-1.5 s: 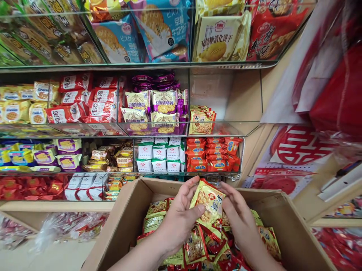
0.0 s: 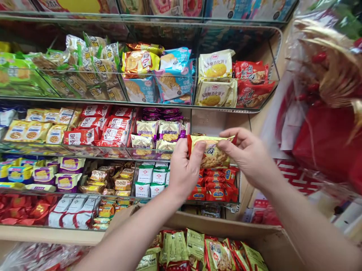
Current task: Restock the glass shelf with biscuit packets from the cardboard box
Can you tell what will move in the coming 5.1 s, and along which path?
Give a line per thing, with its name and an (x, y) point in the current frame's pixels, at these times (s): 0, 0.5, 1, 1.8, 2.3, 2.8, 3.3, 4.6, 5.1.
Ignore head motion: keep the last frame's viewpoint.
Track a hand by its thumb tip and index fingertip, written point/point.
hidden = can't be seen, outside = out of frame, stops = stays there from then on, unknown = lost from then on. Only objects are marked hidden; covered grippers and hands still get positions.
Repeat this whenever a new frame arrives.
yellow biscuit packet with red edges: (210, 152) (220, 182) (220, 203) (208, 140) (201, 144) (203, 150) stops
left hand: (201, 142)/(203, 149) (202, 165)/(201, 183) (197, 182)/(196, 200) (193, 184)/(195, 172) (189, 252)/(195, 241) unknown
right hand: (217, 144)/(217, 138) (242, 160)/(237, 175) (242, 187)/(238, 195) (209, 137)/(214, 131) (206, 153)/(210, 147) (205, 147)/(211, 144) outside (227, 215)/(224, 228) (229, 219)/(227, 233)

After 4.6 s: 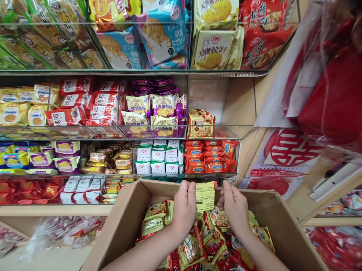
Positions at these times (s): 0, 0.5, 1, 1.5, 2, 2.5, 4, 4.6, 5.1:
yellow biscuit packet with red edges: (205, 196) (208, 196) (209, 199) (210, 202) (215, 198) (218, 202) (211, 229) (205, 114) (202, 120)
left hand: (194, 184)/(194, 196) (193, 182)/(193, 192) (191, 181)/(190, 191) (192, 177)/(194, 186) (195, 175)/(196, 185) (196, 179)/(196, 191) (207, 226)/(204, 200) (187, 206)/(186, 191) (189, 216)/(189, 202)
right hand: (223, 183)/(219, 195) (224, 187)/(222, 198) (226, 190)/(222, 195) (227, 186)/(220, 190) (236, 183)/(227, 183) (241, 189)/(234, 192) (214, 223)/(205, 210) (209, 112)/(215, 110) (205, 120)/(205, 112)

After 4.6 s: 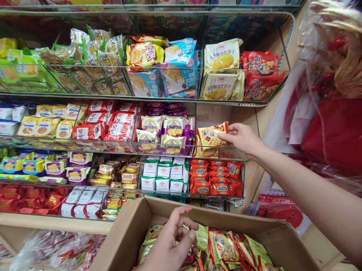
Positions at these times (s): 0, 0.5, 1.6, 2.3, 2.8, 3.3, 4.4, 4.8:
yellow biscuit packet with red edges: (213, 135) (209, 140) (212, 143) stops
yellow biscuit packet with red edges: hidden hidden outside outside (179, 252) (175, 237) (177, 242) (180, 252)
red biscuit packet with white label: hidden hidden outside outside (258, 261) outside stops
left hand: (194, 230)/(193, 212) (196, 241)/(196, 225) outside outside (175, 257)/(178, 242) (173, 238)/(173, 229) (173, 245)/(175, 236) (177, 261)/(181, 250)
right hand: (217, 134)/(222, 132) (213, 140)/(212, 132) (234, 152)/(227, 147) outside (258, 256)/(259, 241) outside outside outside

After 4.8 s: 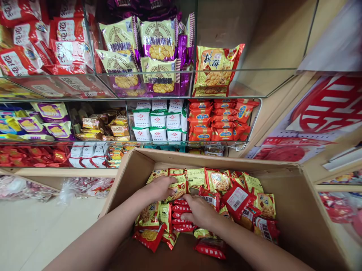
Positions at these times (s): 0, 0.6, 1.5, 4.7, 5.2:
yellow biscuit packet with red edges: (177, 187) (179, 181) (207, 164) (215, 66) (215, 66)
left hand: (174, 192)/(178, 185) (179, 182)/(180, 177) (188, 142)/(186, 156) (160, 143)/(158, 150) (161, 144)/(158, 150)
right hand: (182, 217)/(184, 202) (208, 228)/(197, 214) (222, 147)/(212, 153) (222, 185)/(218, 185) (198, 189)/(196, 175)

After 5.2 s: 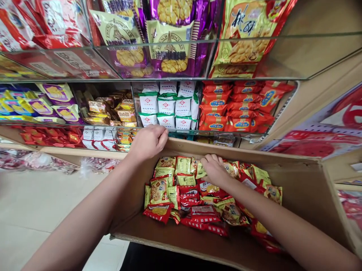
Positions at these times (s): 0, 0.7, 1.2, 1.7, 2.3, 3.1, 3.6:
yellow biscuit packet with red edges: (201, 169) (211, 171) (204, 170) (193, 187) (188, 179) (201, 180) (217, 161)
red biscuit packet with white label: hidden (255, 184) (255, 184) (255, 184) (252, 195) (249, 207) hidden
left hand: (168, 133)/(165, 138) (199, 148)/(200, 157) (192, 144)/(191, 155) (193, 162)/(199, 169) (189, 175)/(183, 160) (202, 177)/(198, 162) (210, 168)/(201, 146)
right hand: (203, 177)/(202, 164) (225, 158)/(221, 168) (226, 162)/(221, 168) (214, 196)/(213, 195) (243, 212)/(239, 210) (246, 192)/(241, 182) (237, 157)/(228, 157)

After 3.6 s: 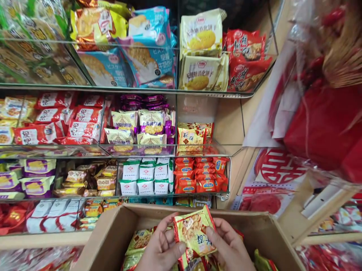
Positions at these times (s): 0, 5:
yellow biscuit packet with red edges: (195, 233) (196, 144)
right hand: (208, 228)/(204, 226) outside

